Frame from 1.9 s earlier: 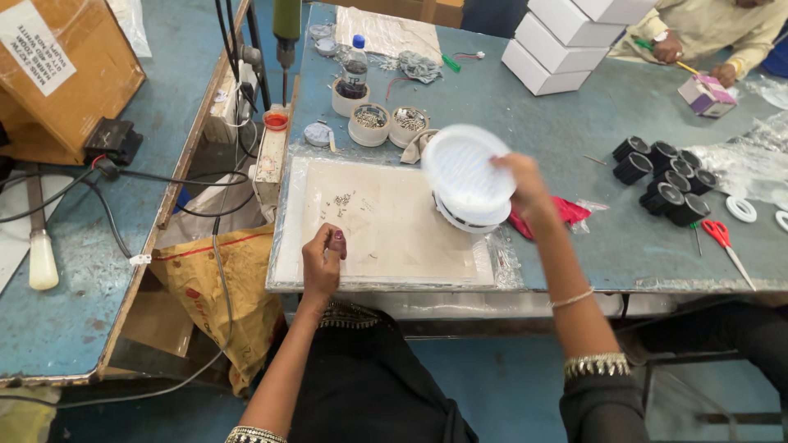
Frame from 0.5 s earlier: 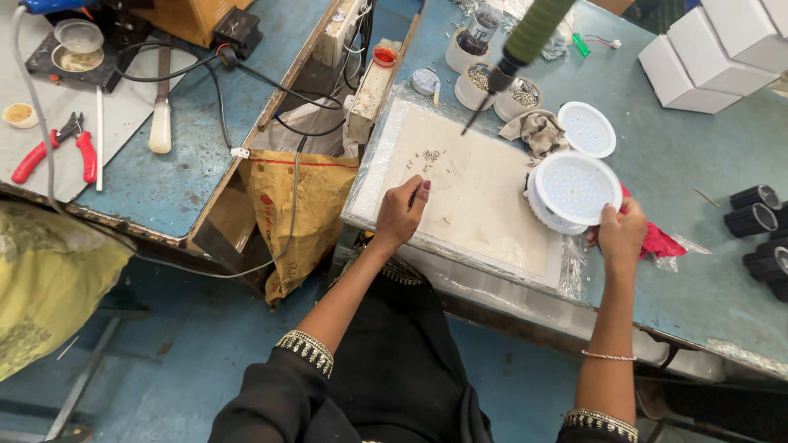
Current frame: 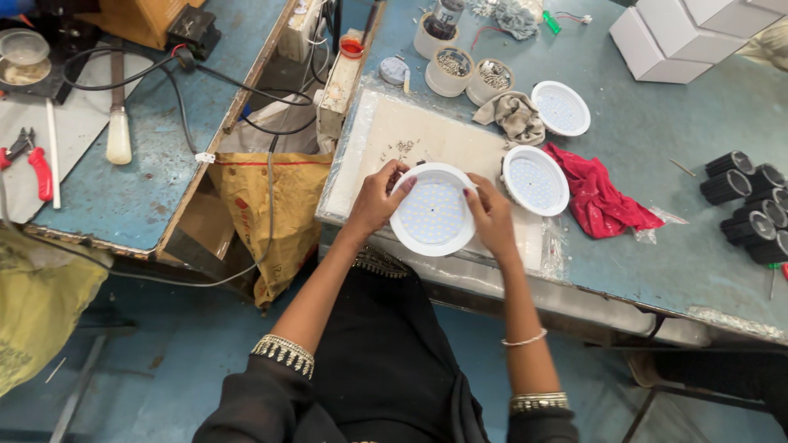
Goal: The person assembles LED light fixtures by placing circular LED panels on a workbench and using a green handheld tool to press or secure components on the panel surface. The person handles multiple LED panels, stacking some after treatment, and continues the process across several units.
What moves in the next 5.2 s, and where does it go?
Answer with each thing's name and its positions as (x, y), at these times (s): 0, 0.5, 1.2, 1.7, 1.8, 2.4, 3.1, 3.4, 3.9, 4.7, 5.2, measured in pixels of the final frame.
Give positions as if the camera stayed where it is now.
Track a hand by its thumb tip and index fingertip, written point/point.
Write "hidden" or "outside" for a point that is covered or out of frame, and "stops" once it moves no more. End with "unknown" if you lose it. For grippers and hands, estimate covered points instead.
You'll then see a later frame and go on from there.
round white LED panel: (435, 209) (433, 206) (431, 208) (431, 207) (431, 206) (438, 211) (444, 207) (445, 207) (442, 209) (462, 215) (434, 205)
left hand: (413, 179)/(408, 176) (412, 195)/(412, 171) (410, 192)/(412, 171) (413, 186)/(410, 171) (414, 187)/(411, 171) (409, 195)/(411, 172) (415, 196)/(419, 170) (415, 196)/(420, 171) (410, 197)/(416, 174) (449, 194)/(451, 178) (421, 186)/(420, 169)
right hand: (466, 190)/(465, 176) (466, 196)/(454, 194) (454, 215)/(457, 191) (454, 218)/(457, 189) (453, 217)/(457, 187) (460, 213)/(462, 192) (461, 202)/(469, 190) (465, 201)/(471, 190) (464, 207)/(470, 197) (498, 214)/(502, 200) (474, 202)/(474, 190)

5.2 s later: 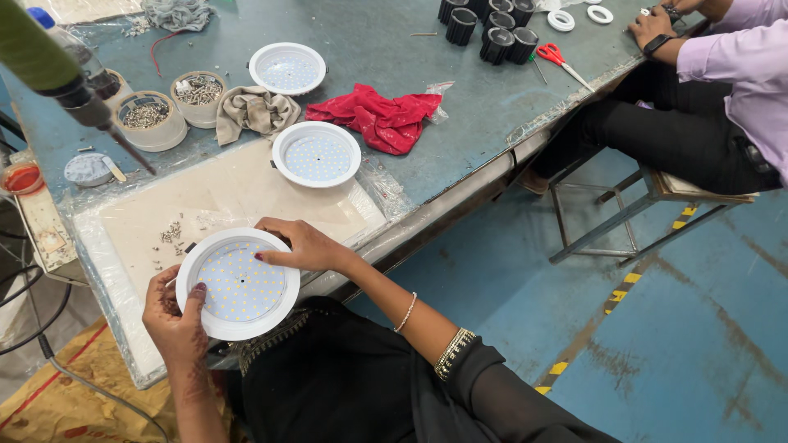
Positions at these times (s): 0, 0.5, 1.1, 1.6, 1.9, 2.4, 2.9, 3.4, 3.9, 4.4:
left hand: (203, 283)/(186, 268) (206, 285)/(186, 257) (200, 292)/(186, 266) (194, 279)/(182, 266) (193, 273)/(187, 270) (203, 298)/(186, 260) (198, 287)/(183, 263) (198, 296)/(184, 265) (200, 300)/(184, 264) (128, 275)/(131, 269)
right hand: (259, 261)/(254, 243) (262, 240)/(262, 234) (264, 247)/(259, 239) (267, 264)/(255, 242) (260, 262)/(251, 245) (261, 247)/(260, 243) (266, 258)/(257, 243) (266, 254)/(260, 245) (262, 251)/(256, 246) (263, 240)/(261, 235)

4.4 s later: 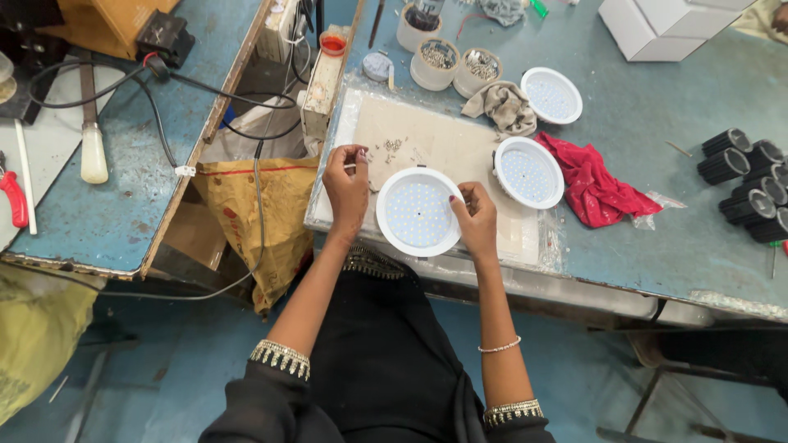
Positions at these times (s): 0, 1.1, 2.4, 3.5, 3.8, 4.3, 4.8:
green electric screwdriver: (377, 18) outside (541, 42) (483, 62) (479, 67) (466, 73) (459, 82)
small metal screw: hidden (391, 149) (418, 207) (399, 198) (396, 199) (396, 202) (393, 214)
left hand: (367, 154)/(369, 151) (389, 157)/(383, 152) (420, 212)/(409, 192) (377, 208)/(403, 173) (380, 206)/(403, 176) (380, 206)/(401, 179) (384, 203)/(374, 206)
right hand: (454, 198)/(455, 193) outside (512, 47)/(496, 66) (435, 90)/(432, 83) (434, 92)/(431, 84) (420, 101)/(422, 93) (413, 109)/(417, 105)

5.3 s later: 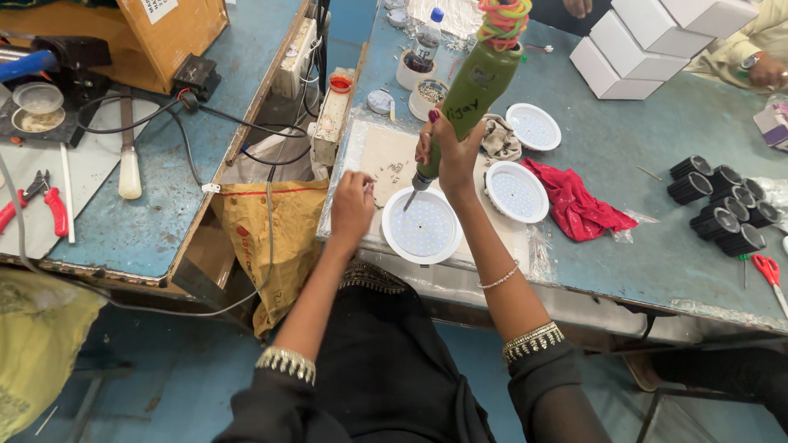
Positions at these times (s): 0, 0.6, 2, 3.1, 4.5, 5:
green electric screwdriver: (472, 96) (494, 94) (504, 135) (487, 177) (548, 118) (569, 124)
small metal screw: hidden (375, 182) (408, 235) (409, 236) hidden hidden
small metal screw: hidden hidden hidden hidden (400, 200) (412, 233)
left hand: (373, 187)/(371, 184) (380, 184)/(376, 181) (399, 235)/(398, 213) (396, 206)/(386, 209) (397, 201)/(392, 190) (405, 235)/(388, 209)
right hand: (434, 114)/(435, 109) (460, 110)/(456, 107) (459, 150)/(460, 142) (437, 190)/(447, 182) (503, 137)/(496, 130) (522, 137)/(511, 134)

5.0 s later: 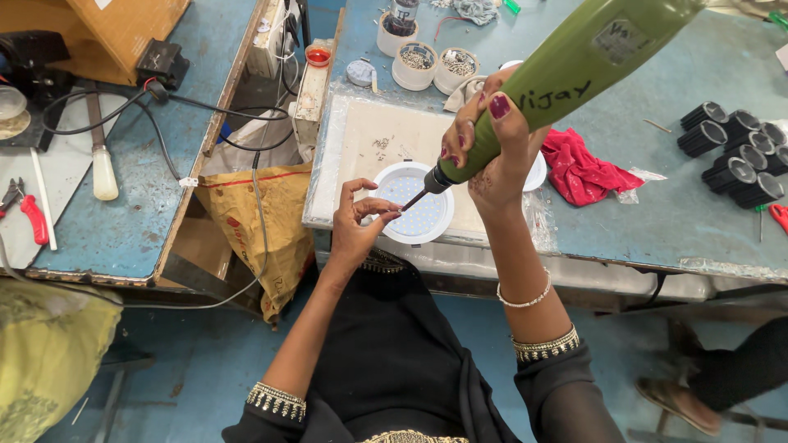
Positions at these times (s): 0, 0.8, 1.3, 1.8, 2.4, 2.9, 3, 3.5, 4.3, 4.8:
green electric screwdriver: (554, 80) (558, 100) (528, 132) (522, 142) (517, 140) (538, 113) (540, 112) (544, 106) (564, 74) (561, 75)
small metal screw: (401, 210) (418, 215) (431, 217) (432, 217) (431, 217) hidden hidden hidden hidden hidden
small metal screw: hidden hidden hidden hidden hidden hidden (378, 159) (382, 149) (412, 206) (412, 208)
left hand: (394, 214)/(374, 188) (415, 219)/(402, 188) (407, 223)/(424, 196) (393, 193)/(383, 168) (385, 186)/(376, 182) (377, 159)/(374, 155) (380, 163)/(377, 158) (383, 153)/(376, 150) (407, 210)/(397, 187) (406, 211)/(399, 190)
right hand: (501, 100)/(490, 97) (506, 124)/(497, 116) (479, 150)/(482, 137) (469, 157)/(479, 147) (466, 156)/(474, 145) (486, 131)/(491, 121) (486, 132)/(488, 121) (491, 127)/(493, 118) (511, 96)/(500, 94) (509, 97)/(497, 96)

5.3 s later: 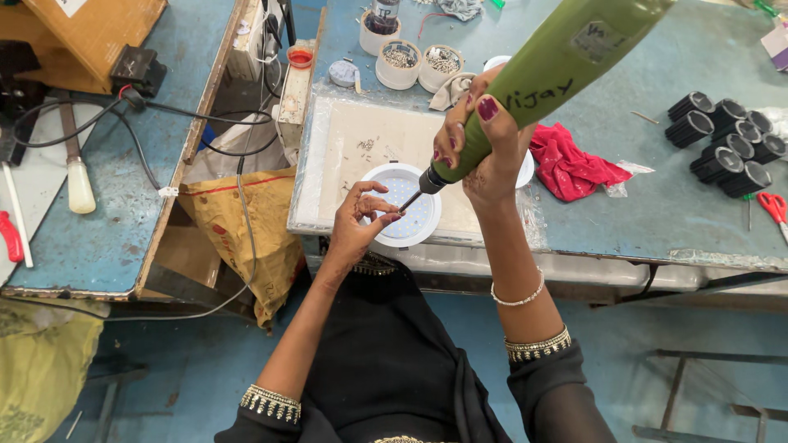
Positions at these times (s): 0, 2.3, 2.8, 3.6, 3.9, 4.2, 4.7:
green electric screwdriver: (544, 76) (481, 124) (466, 116) (488, 61) (484, 67) (485, 74) (490, 82)
small metal screw: (401, 210) (429, 217) (423, 206) (415, 189) (413, 189) (414, 184) (412, 182)
left hand: (397, 216)/(385, 192) (433, 220)/(417, 205) (411, 208)/(409, 184) (396, 206)/(409, 176) (398, 210)/(412, 180) (383, 188)/(373, 166) (374, 183)/(364, 192)
right hand: (489, 102)/(476, 99) (493, 76)/(484, 82) (476, 55)/(470, 59) (455, 70)/(458, 76) (449, 77)/(454, 83) (449, 87)/(453, 90) (451, 96)/(455, 94)

